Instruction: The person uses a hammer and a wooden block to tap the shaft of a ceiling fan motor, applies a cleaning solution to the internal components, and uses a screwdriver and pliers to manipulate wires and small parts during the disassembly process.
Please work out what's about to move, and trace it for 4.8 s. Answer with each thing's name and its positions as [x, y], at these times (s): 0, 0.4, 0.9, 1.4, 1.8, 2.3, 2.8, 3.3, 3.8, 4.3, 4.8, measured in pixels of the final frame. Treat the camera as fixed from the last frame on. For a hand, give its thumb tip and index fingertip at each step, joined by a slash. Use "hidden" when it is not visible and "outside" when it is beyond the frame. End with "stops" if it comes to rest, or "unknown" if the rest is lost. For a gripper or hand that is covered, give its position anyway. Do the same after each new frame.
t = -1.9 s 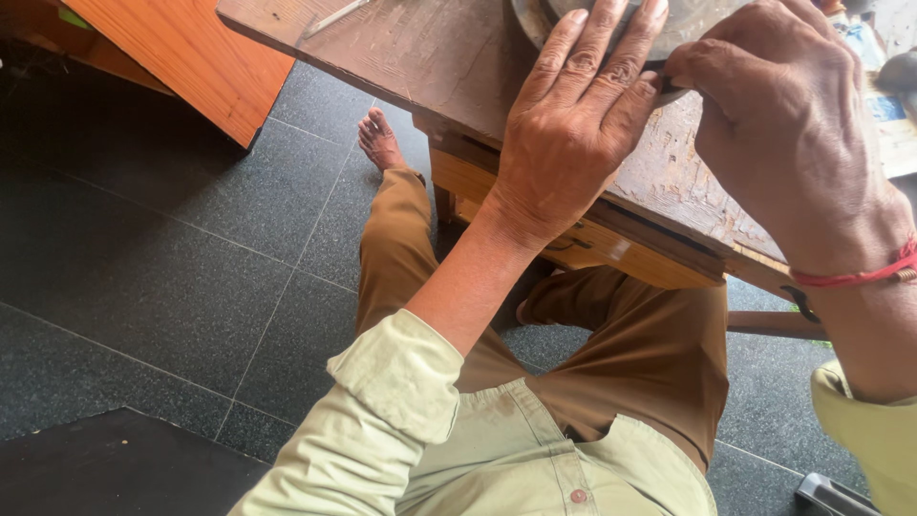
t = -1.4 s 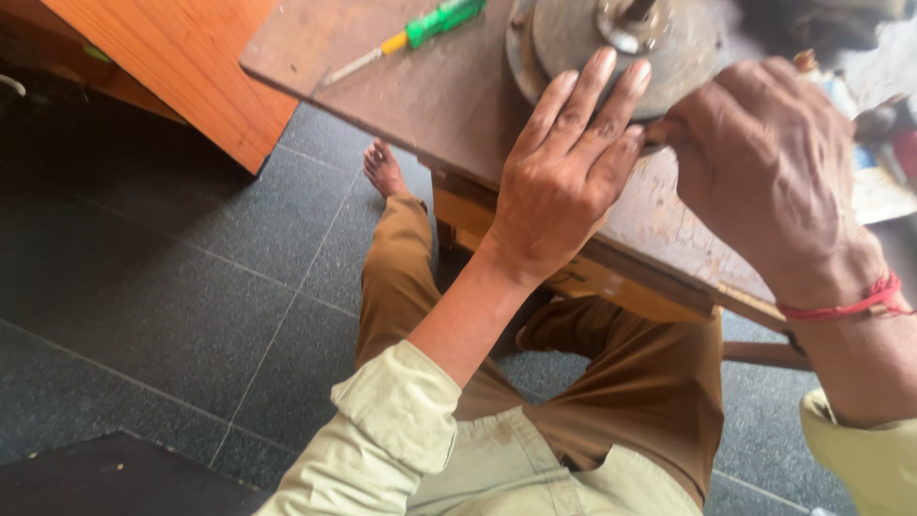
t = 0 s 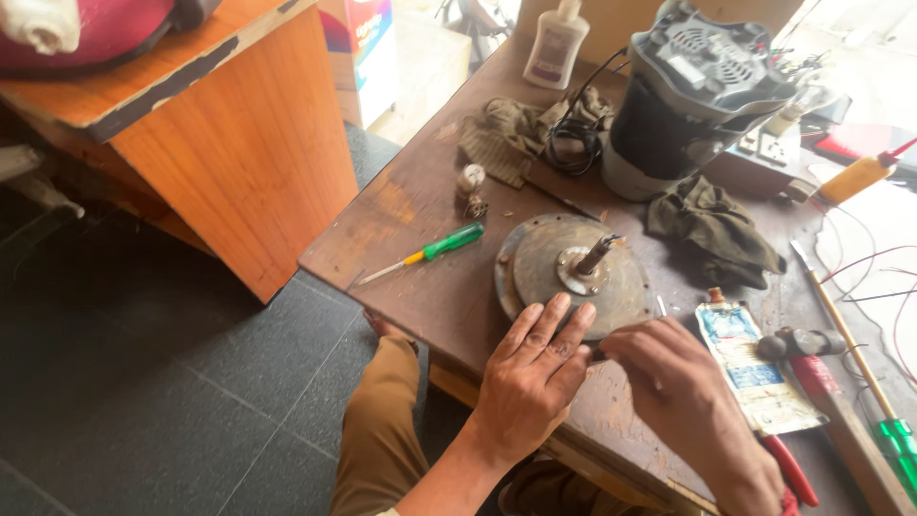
round metal ceiling fan motor: [576, 282] [579, 282] [583, 283] [610, 293] [592, 292] [601, 288] [614, 287] [594, 285] [586, 297] [597, 321] [584, 326]
small metal screw: hidden hidden hidden hidden hidden hidden [727, 389] [645, 352] hidden hidden hidden
left hand: [582, 358]/[585, 346] [584, 357]/[583, 349] [561, 356]/[561, 351] [583, 374]/[550, 311] [554, 362]/[544, 282] [652, 402]/[665, 329] [589, 368]/[631, 336] [592, 361]/[602, 352] [583, 366]/[584, 357] [576, 362]/[583, 355] [583, 360]/[594, 348]
right hand: [619, 358]/[604, 345] [628, 361]/[610, 345] [603, 363]/[597, 354] [625, 371]/[626, 361] [771, 391]/[772, 368] [735, 366]/[720, 354] [734, 404]/[741, 384] [658, 354]/[657, 344] [639, 359]/[615, 359] [646, 376]/[622, 366] [636, 367]/[625, 366]

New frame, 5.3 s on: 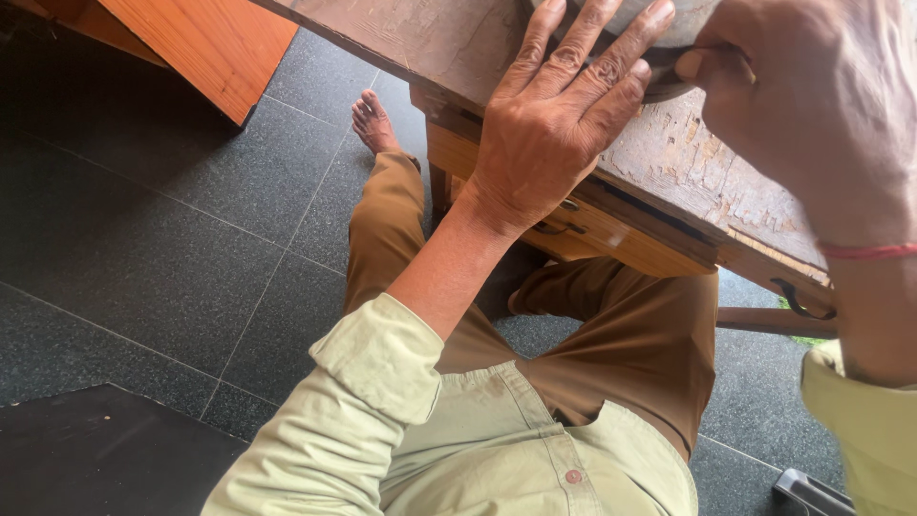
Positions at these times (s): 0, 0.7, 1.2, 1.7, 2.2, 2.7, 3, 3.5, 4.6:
round metal ceiling fan motor: [638, 22] outside outside outside outside outside outside outside [668, 0]
left hand: [630, 89]/[647, 74] [628, 87]/[641, 79] [634, 93]/[643, 75] [631, 93]/[641, 75] [639, 103]/[650, 73] [624, 111]/[645, 83] [618, 115]/[641, 86] [639, 114]/[641, 76] outside
right hand: [707, 59]/[712, 66] [715, 67]/[683, 55] [695, 60]/[700, 65] [697, 80]/[686, 51] [708, 81]/[699, 60] [713, 98]/[704, 66] [689, 94]/[707, 77] [725, 87]/[725, 60] outside

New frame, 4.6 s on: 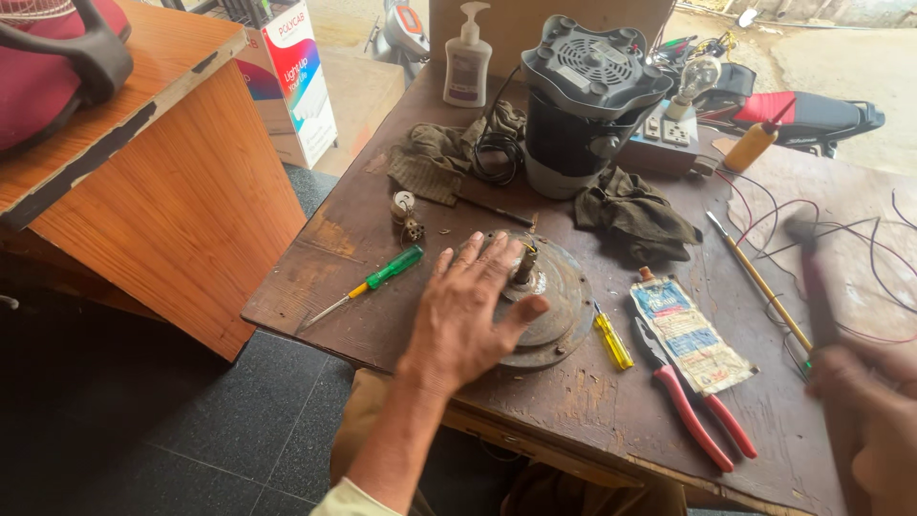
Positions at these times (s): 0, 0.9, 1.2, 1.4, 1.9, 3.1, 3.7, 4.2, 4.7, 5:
hammer with red and brown wooden handle: [831, 351] [713, 298] [746, 289] [722, 275] [707, 331] [768, 84] [835, 234] [773, 355] [707, 383] [707, 383]
left hand: [543, 310]/[513, 243] [510, 261]/[511, 247] [509, 261]/[511, 246] [513, 261]/[513, 248] [512, 265]/[512, 248] [522, 245]/[514, 241] [522, 251]/[514, 238] stops
right hand: [801, 355]/[819, 341] [602, 268]/[616, 268] [766, 239]/[782, 290] [652, 240]/[668, 245] [615, 289]/[638, 277] [708, 59]/[699, 80] [774, 247]/[773, 247] [713, 330]/[733, 321] [617, 373]/[582, 358] [583, 361]/[554, 347]

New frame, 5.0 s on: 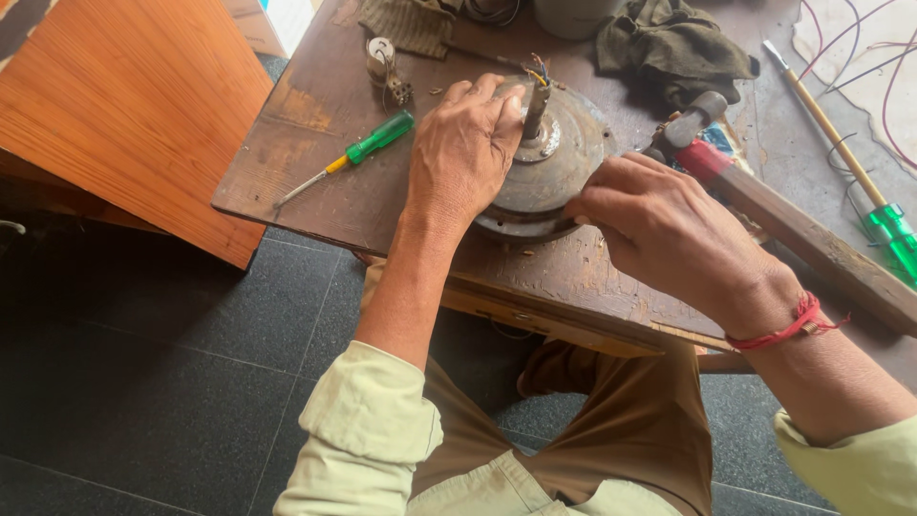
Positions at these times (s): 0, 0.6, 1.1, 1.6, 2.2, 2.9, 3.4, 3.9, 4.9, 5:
round metal ceiling fan motor: [542, 161] [528, 161] [526, 162] [490, 181] [491, 171] [502, 170] [510, 166] [521, 159] [514, 142] [512, 147]
left hand: [521, 98]/[512, 108] [508, 101]/[503, 99] [504, 110]/[501, 96] [412, 113]/[427, 122] [417, 168]/[411, 166] [419, 175]/[421, 169] [415, 171]/[427, 164] [425, 166]/[428, 162] stops
right hand: [604, 222]/[570, 208] [599, 223]/[564, 208] [581, 219]/[580, 210] [562, 236]/[553, 222] [573, 233]/[552, 220] [569, 229]/[566, 215] [574, 217]/[573, 201] [567, 199]/[580, 184] unknown

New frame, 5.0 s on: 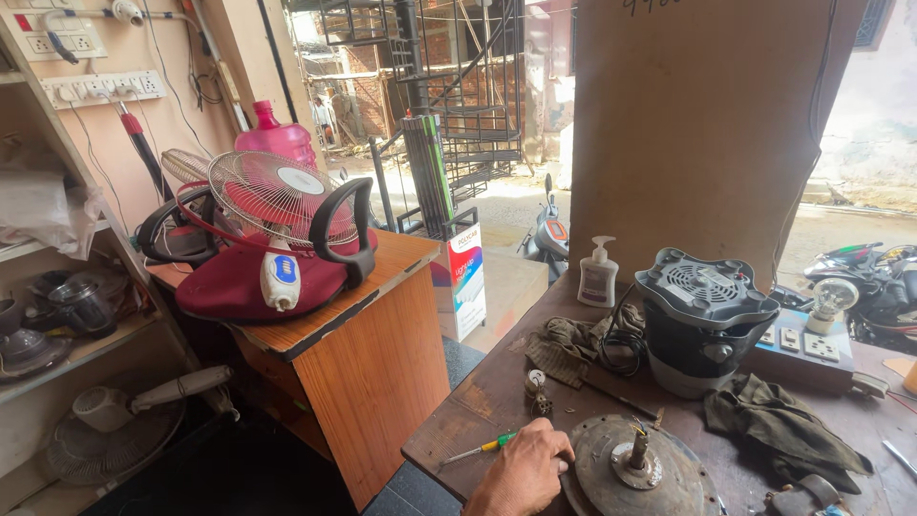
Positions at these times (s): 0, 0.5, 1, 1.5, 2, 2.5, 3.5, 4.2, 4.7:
round metal ceiling fan motor: [636, 470] [641, 485] [656, 503] [641, 490] [657, 490] [647, 493] [647, 497] [647, 479] [640, 482]
long screwdriver with green handle and yellow shaft: [900, 456] [900, 456] [900, 456] [900, 456] [900, 456] [900, 456] [900, 456] [900, 456] outside
left hand: [563, 467]/[566, 464] [569, 464]/[571, 458] [574, 466]/[567, 451] outside outside/[594, 503] [588, 494]/[581, 492] [581, 492]/[580, 491] outside outside
right hand: outside/[682, 512] outside outside [730, 489]/[694, 466] outside outside outside outside outside

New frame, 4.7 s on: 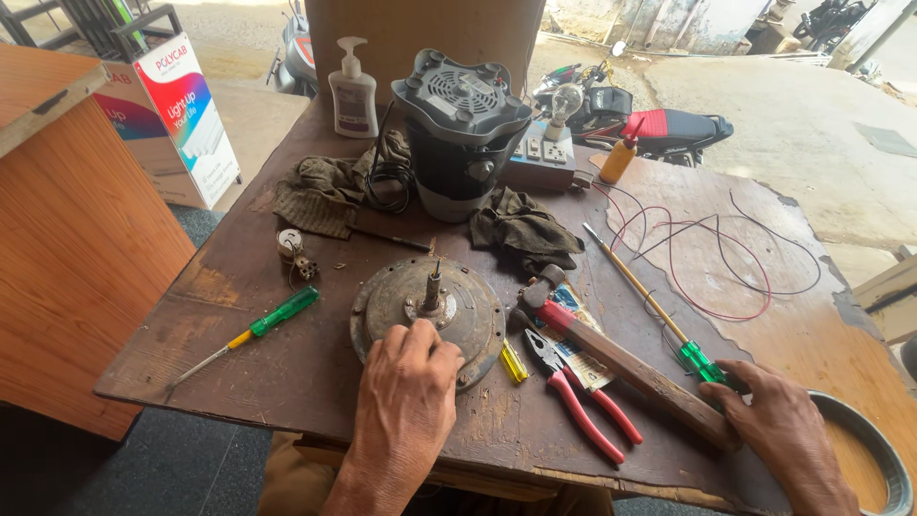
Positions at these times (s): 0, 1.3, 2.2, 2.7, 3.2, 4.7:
round metal ceiling fan motor: [428, 318] [439, 319] [443, 314] [440, 314] [441, 314] [453, 322]
long screwdriver with green handle and yellow shaft: [666, 321] [681, 272] [524, 228] [515, 217] [538, 221] [608, 386]
left hand: [457, 367]/[453, 358] [505, 373]/[518, 335] [485, 350]/[495, 318] [483, 346]/[493, 311] [491, 355]/[498, 328] [457, 283]/[464, 263]
right hand: [707, 389]/[723, 368] [686, 227]/[722, 176] [522, 182]/[567, 153] [503, 135]/[524, 120] [514, 137]/[574, 107] [550, 285]/[561, 265]

